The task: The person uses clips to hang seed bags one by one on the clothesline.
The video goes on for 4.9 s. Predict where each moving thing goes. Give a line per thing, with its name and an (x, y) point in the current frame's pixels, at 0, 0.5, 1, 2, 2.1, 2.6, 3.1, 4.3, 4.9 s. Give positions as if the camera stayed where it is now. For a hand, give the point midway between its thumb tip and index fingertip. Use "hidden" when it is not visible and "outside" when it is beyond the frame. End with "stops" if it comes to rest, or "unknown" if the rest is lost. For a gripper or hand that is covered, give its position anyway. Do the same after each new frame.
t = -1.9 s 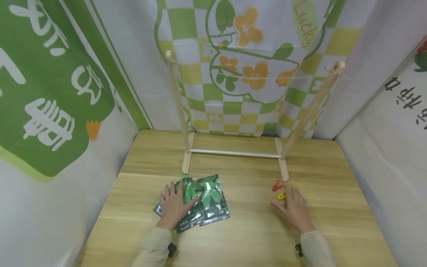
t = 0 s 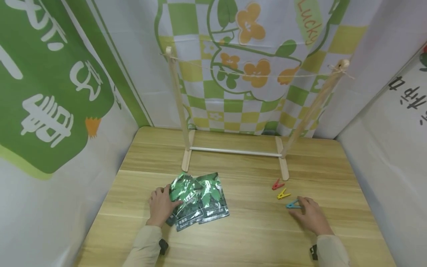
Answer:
green seed bag: (178, 197) (179, 200) (179, 202) (178, 204) (177, 204) (177, 204) (176, 203) (177, 192) (177, 187)
blue clip: (293, 205) (293, 205) (293, 205) (290, 203) (289, 203) (288, 201) (288, 202) (290, 202) (292, 193)
left hand: (172, 192) (168, 189) (166, 191) (164, 193) (164, 193) (164, 192) (165, 192) (162, 184) (161, 178)
right hand: (285, 201) (288, 201) (289, 202) (286, 200) (285, 200) (284, 198) (284, 199) (286, 191) (286, 186)

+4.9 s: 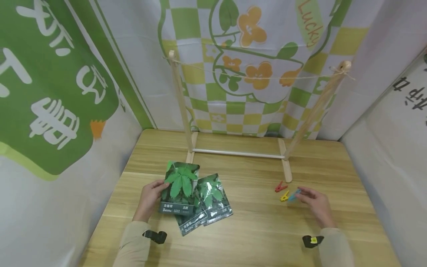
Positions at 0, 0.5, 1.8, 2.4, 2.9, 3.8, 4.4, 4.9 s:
green seed bag: (179, 188) (177, 181) (175, 156) (168, 147) (166, 138) (171, 122) (178, 117) (184, 112)
blue clip: (295, 195) (295, 184) (295, 158) (292, 145) (287, 133) (276, 107) (265, 95) (253, 84)
left hand: (164, 179) (161, 172) (158, 151) (150, 143) (146, 136) (151, 119) (159, 115) (164, 110)
right hand: (289, 188) (290, 178) (290, 155) (287, 143) (283, 131) (274, 106) (263, 94) (249, 83)

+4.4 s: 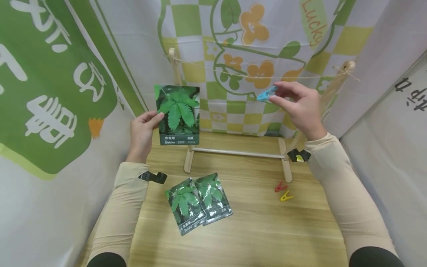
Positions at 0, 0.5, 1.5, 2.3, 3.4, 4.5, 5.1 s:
green seed bag: (178, 116) (185, 111) (199, 103) (203, 101) (207, 102) stops
blue clip: (267, 94) (255, 83) (221, 65) (210, 69) (210, 75) stops
left hand: (158, 114) (164, 109) (180, 102) (184, 100) (185, 101) (181, 91) (183, 93)
right hand: (265, 93) (252, 82) (218, 62) (205, 63) (202, 70) (203, 63) (216, 71)

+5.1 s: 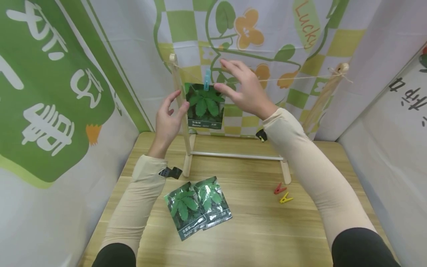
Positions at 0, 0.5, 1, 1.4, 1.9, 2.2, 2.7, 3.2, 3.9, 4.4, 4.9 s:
left hand: (180, 97) (181, 104) (180, 115) (180, 123) (178, 135) (178, 140) (180, 150) (178, 159) (178, 168) unknown
right hand: (212, 76) (229, 89) (242, 106) (247, 118) (255, 132) (260, 139) (266, 149) (269, 158) (274, 171) (276, 179) (275, 186)

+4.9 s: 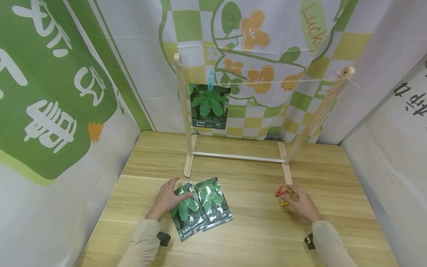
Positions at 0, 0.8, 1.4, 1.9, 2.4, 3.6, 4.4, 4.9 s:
left hand: (180, 183) (174, 195) (174, 193) (171, 195) (173, 194) (169, 193) stops
right hand: (277, 189) (282, 198) (281, 198) (280, 198) (278, 200) (279, 200) (280, 197) (279, 192)

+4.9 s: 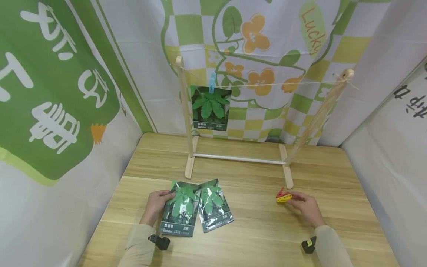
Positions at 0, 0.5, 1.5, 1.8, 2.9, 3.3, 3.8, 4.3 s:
green seed bag: (181, 209) (182, 204) (187, 193) (189, 190) (190, 182) (190, 178) (190, 172) (190, 164)
yellow clip: (284, 198) (285, 196) (286, 188) (287, 185) (289, 173) (291, 169) (295, 158) (296, 148)
left hand: (169, 192) (170, 188) (171, 178) (172, 176) (173, 169) (172, 165) (171, 160) (171, 153)
right hand: (280, 194) (280, 190) (281, 182) (281, 179) (284, 170) (286, 166) (290, 155) (291, 146)

